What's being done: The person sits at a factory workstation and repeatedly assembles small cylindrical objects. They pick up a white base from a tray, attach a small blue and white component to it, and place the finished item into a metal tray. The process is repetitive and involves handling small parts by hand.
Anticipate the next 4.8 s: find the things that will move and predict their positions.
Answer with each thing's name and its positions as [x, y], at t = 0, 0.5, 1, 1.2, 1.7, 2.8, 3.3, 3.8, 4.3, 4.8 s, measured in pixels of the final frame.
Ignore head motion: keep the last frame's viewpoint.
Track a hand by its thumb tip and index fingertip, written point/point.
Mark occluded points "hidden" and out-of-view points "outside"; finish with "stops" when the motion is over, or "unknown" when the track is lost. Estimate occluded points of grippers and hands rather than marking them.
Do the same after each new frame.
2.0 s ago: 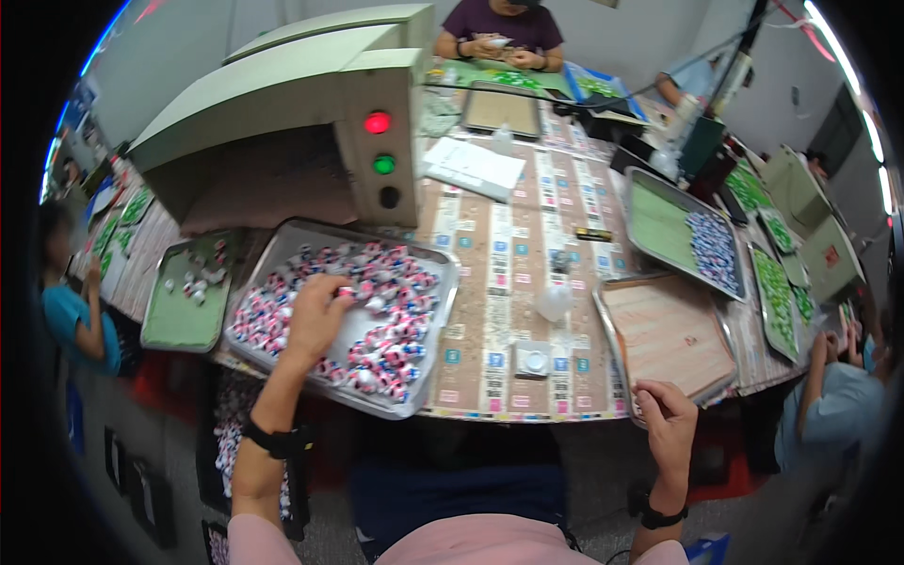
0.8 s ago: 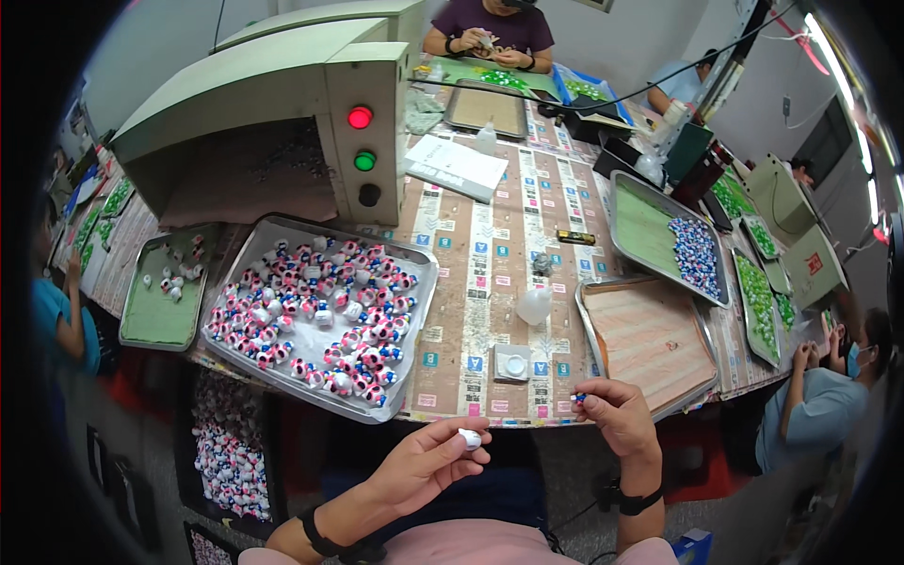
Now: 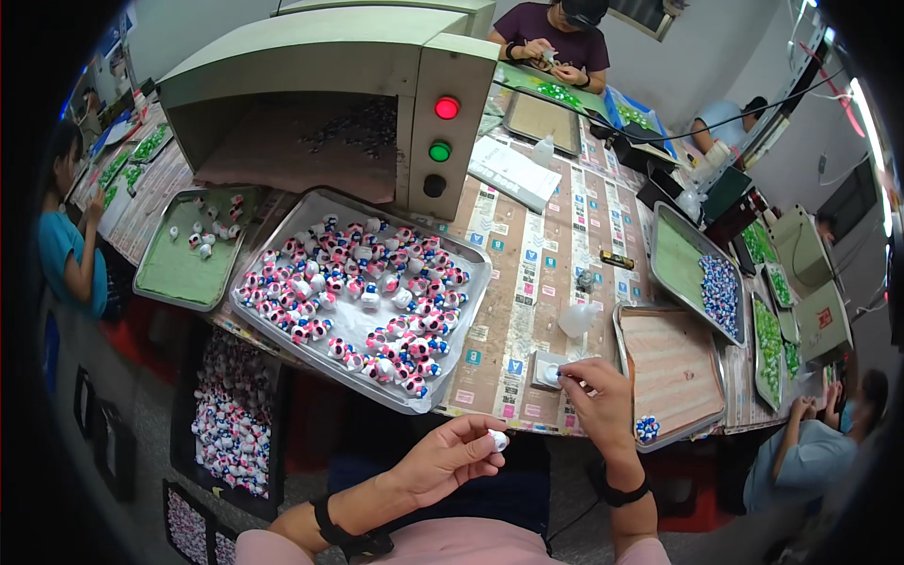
white and pink toy head: [497, 441] [501, 433] [507, 433] [508, 434] [503, 443] [298, 302] hidden hidden hidden hidden
small blue and white toy body: [561, 373] [556, 371] [525, 431] [521, 433] [514, 443] [308, 292] hidden hidden hidden hidden
left hand: [484, 440]/[501, 428] [489, 436]/[503, 422] [497, 437]/[509, 420] [498, 439]/[509, 422] [496, 449]/[503, 430] [312, 301]/[305, 282] [222, 250]/[180, 217] [230, 223]/[221, 205] [202, 243]/[200, 225] [168, 228]/[176, 221]
right hand: [566, 380]/[566, 371] [563, 376]/[561, 368] [534, 437]/[533, 422] [530, 439]/[528, 424] [520, 450]/[519, 436] [525, 441]/[523, 431] [536, 442]/[536, 432] [519, 447]/[518, 437] [535, 450]/[536, 438] [656, 429]/[659, 420]

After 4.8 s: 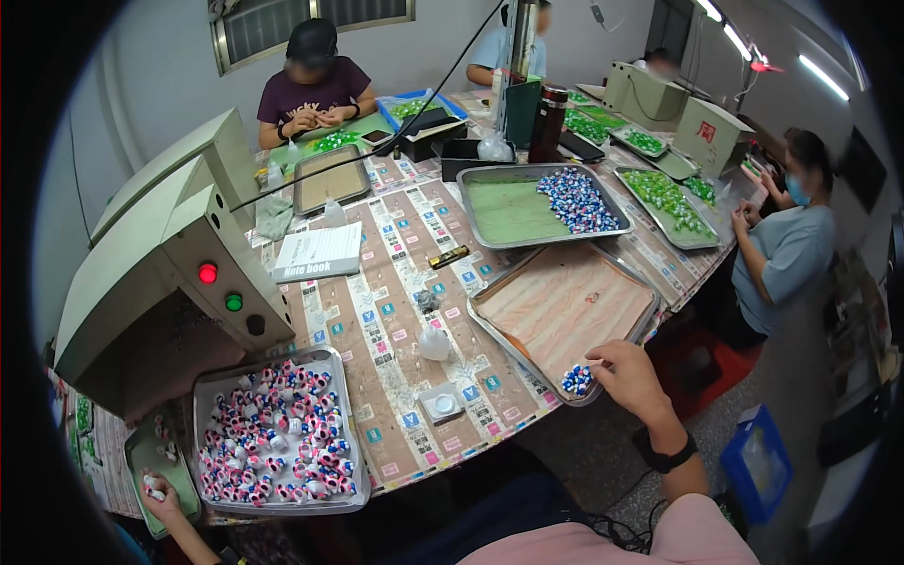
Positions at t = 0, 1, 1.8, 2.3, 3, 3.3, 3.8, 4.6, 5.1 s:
white and pink toy head: hidden [418, 463] [440, 470] [446, 467] [451, 469] [452, 477] [322, 475] hidden hidden
small blue and white toy body: hidden [506, 412] [457, 394] [455, 395] [450, 466] [459, 472] [331, 471] hidden hidden
white and pink toy head: hidden [429, 482] [445, 489] [448, 490] [440, 483] [439, 488] [311, 491] [306, 500] [426, 481]
white and pink toy head: hidden [418, 508] [443, 514] [443, 511] [427, 493] [425, 497] [302, 502] [304, 534] [411, 519]
left hand: [142, 471]/[142, 462] [403, 468]/[424, 450] [424, 477]/[440, 465] [430, 475]/[445, 460] [448, 480]/[448, 461] [450, 484]/[451, 468] [331, 485]/[322, 469] [294, 506]/[298, 488] [405, 482]/[425, 470]
right hand: [596, 368]/[594, 357] [510, 419]/[501, 405] [466, 393]/[458, 386] [462, 393]/[456, 387] [461, 468]/[450, 456] [463, 474]/[450, 464] [472, 456]/[461, 443] [586, 353]/[581, 342] [562, 362]/[554, 350]

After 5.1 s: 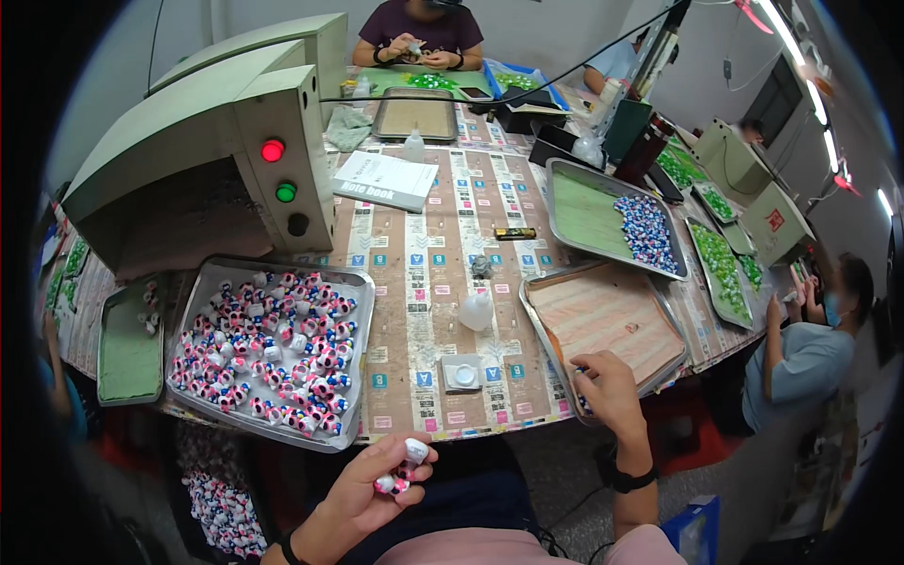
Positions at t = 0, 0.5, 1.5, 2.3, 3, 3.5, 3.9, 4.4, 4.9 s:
white and pink toy head: [415, 451] [433, 446] [437, 445] [437, 444] [438, 452] hidden hidden hidden hidden
small blue and white toy body: [581, 371] [525, 398] [472, 379] [452, 438] [447, 448] hidden hidden hidden hidden
white and pink toy head: hidden hidden hidden hidden hidden hidden hidden [376, 458] [433, 451]
small blue and white toy body: hidden hidden hidden hidden hidden hidden hidden [583, 384] [535, 393]
white and pink toy head: hidden hidden hidden hidden hidden hidden hidden [382, 476] [423, 466]
white and pink toy head: [386, 484] [400, 481] [409, 478] [410, 479] [398, 459] [239, 410] [231, 405] [365, 495] [410, 484]
left hand: [394, 445]/[418, 438] [417, 449]/[436, 428] [421, 449]/[437, 429] [425, 448]/[432, 433] [430, 454]/[436, 439] [271, 405]/[268, 391] [250, 394]/[248, 391] [360, 442]/[385, 454] [421, 448]/[442, 428]
right hand: [580, 377]/[577, 363] [527, 404]/[524, 386] [477, 383]/[473, 371] [454, 448]/[453, 427] [448, 457]/[446, 441] [489, 431]/[488, 416] [576, 394]/[575, 386] [589, 386]/[590, 374] [539, 408]/[536, 395]

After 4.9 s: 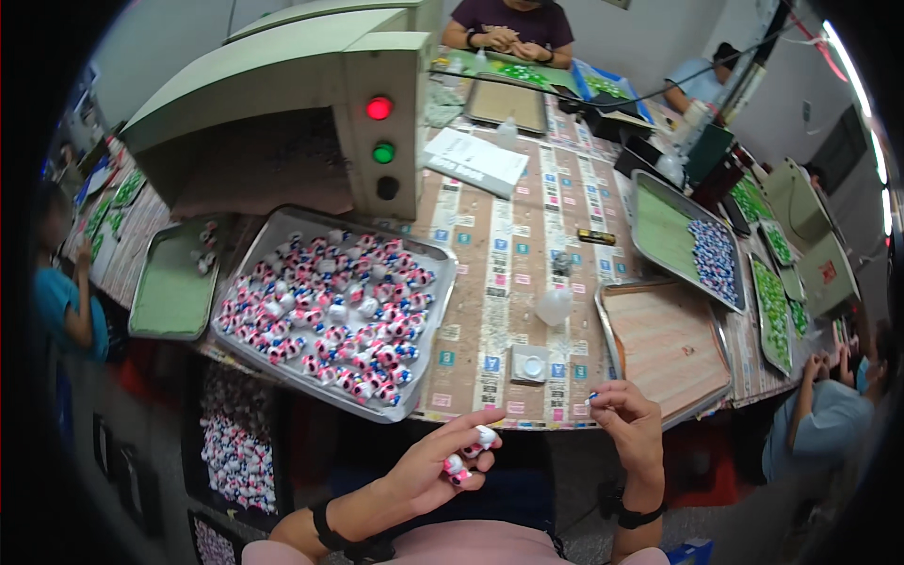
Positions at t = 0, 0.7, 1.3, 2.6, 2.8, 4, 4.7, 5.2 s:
white and pink toy head: [486, 436] [474, 440] [472, 439] [483, 451] [448, 430] hidden hidden hidden
small blue and white toy body: [593, 395] [549, 368] [538, 361] [493, 450] [461, 428] hidden hidden hidden
white and pink toy head: [472, 451] [464, 452] [457, 454] [465, 453] [464, 456] [460, 470] [474, 451] [472, 452]
small blue and white toy body: hidden hidden hidden hidden hidden [632, 401] [594, 398] [554, 371]
white and pink toy head: [455, 466] [441, 476] [441, 472] [448, 456] [404, 443] [432, 496] [447, 483] [437, 479]
left hand: [476, 432]/[498, 415] [462, 439]/[484, 428] [457, 434]/[484, 419] [488, 462]/[488, 436] [446, 445]/[441, 416] [459, 473]/[479, 465] [463, 443]/[492, 433] [460, 442]/[481, 434]
right hand: [593, 412]/[594, 398] [555, 375]/[554, 364] [544, 367]/[543, 359] [498, 455]/[495, 439] [502, 451]/[496, 432] [635, 407]/[636, 394] [601, 402]/[594, 386] [560, 379]/[557, 364]

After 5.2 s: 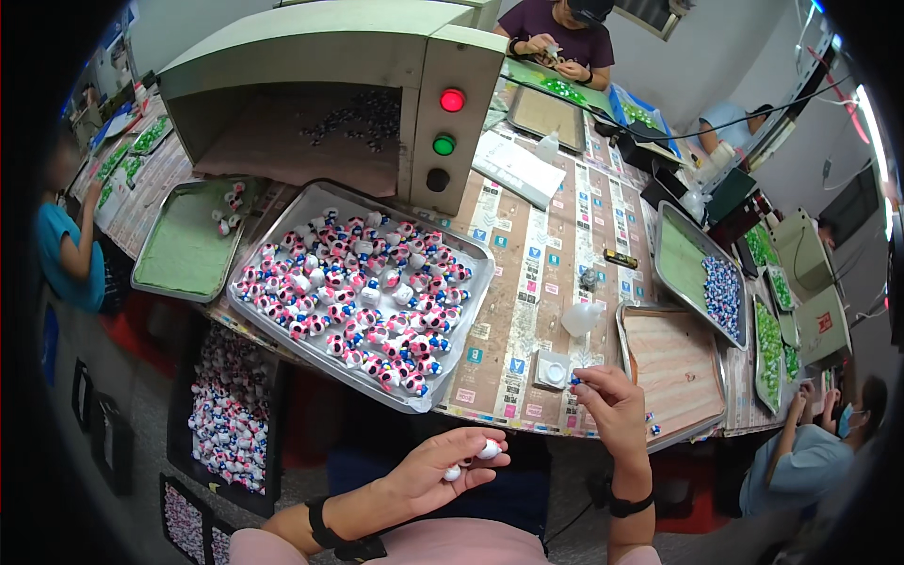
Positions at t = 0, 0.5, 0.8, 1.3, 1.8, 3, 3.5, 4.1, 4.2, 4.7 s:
white and pink toy head: [489, 449] [495, 455] [499, 443] [504, 438] [504, 446] hidden hidden hidden hidden hidden
small blue and white toy body: [575, 380] [561, 369] [561, 377] [524, 436] [517, 446] hidden hidden hidden hidden hidden
white and pink toy head: [465, 462] [458, 455] [462, 448] [465, 446] [466, 449] [316, 359] [468, 455] [476, 441] [478, 443] [488, 450]
small blue and white toy body: hidden hidden hidden hidden hidden hidden [645, 410] [575, 384] [569, 379] [558, 372]
left hand: [480, 438]/[499, 433] [485, 450]/[503, 439] [487, 446]/[501, 434] [494, 444]/[502, 428] [498, 450]/[503, 436] [347, 350]/[349, 337] [463, 469]/[483, 441] [481, 449]/[498, 434] stops
right hand: [579, 388]/[579, 374] [568, 375]/[567, 366] [566, 386]/[565, 376] [530, 444]/[531, 428] [522, 451]/[520, 436] [662, 422]/[664, 411] [644, 417]/[647, 404] [576, 394]/[577, 378] [573, 387]/[573, 372] [563, 379]/[563, 369]

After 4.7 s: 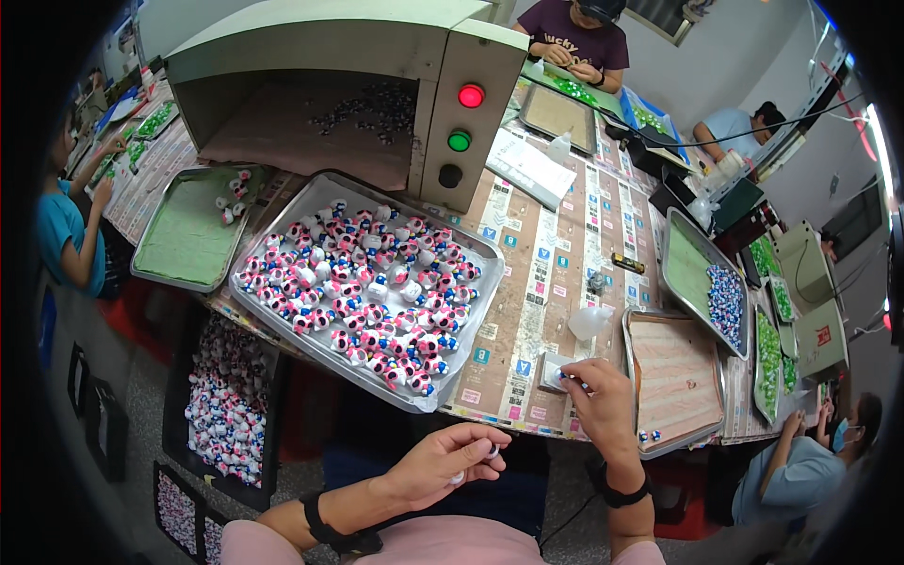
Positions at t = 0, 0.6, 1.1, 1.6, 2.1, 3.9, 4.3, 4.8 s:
white and pink toy head: [492, 451] [505, 438] [508, 448] [474, 413] hidden hidden hidden hidden
small blue and white toy body: [564, 374] [531, 440] [520, 448] [491, 415] hidden hidden hidden hidden
white and pink toy head: [456, 479] hidden hidden hidden hidden [498, 444] [500, 436] [509, 437]
small blue and white toy body: hidden [659, 433] [659, 433] [659, 433] hidden [567, 374] [564, 378] [529, 435]
left hand: [485, 447]/[504, 435] [502, 447]/[510, 424] [502, 455]/[510, 434] [468, 424]/[474, 398] [393, 307]/[392, 289] [493, 451]/[508, 432] [493, 439]/[507, 423] [500, 443]/[511, 424]
right hand: [568, 381]/[569, 372] [537, 447]/[539, 431] [525, 457]/[526, 440] [559, 443]/[564, 423] [643, 431]/[644, 423] [570, 384]/[571, 371] [570, 388]/[570, 376] [528, 442]/[528, 424]

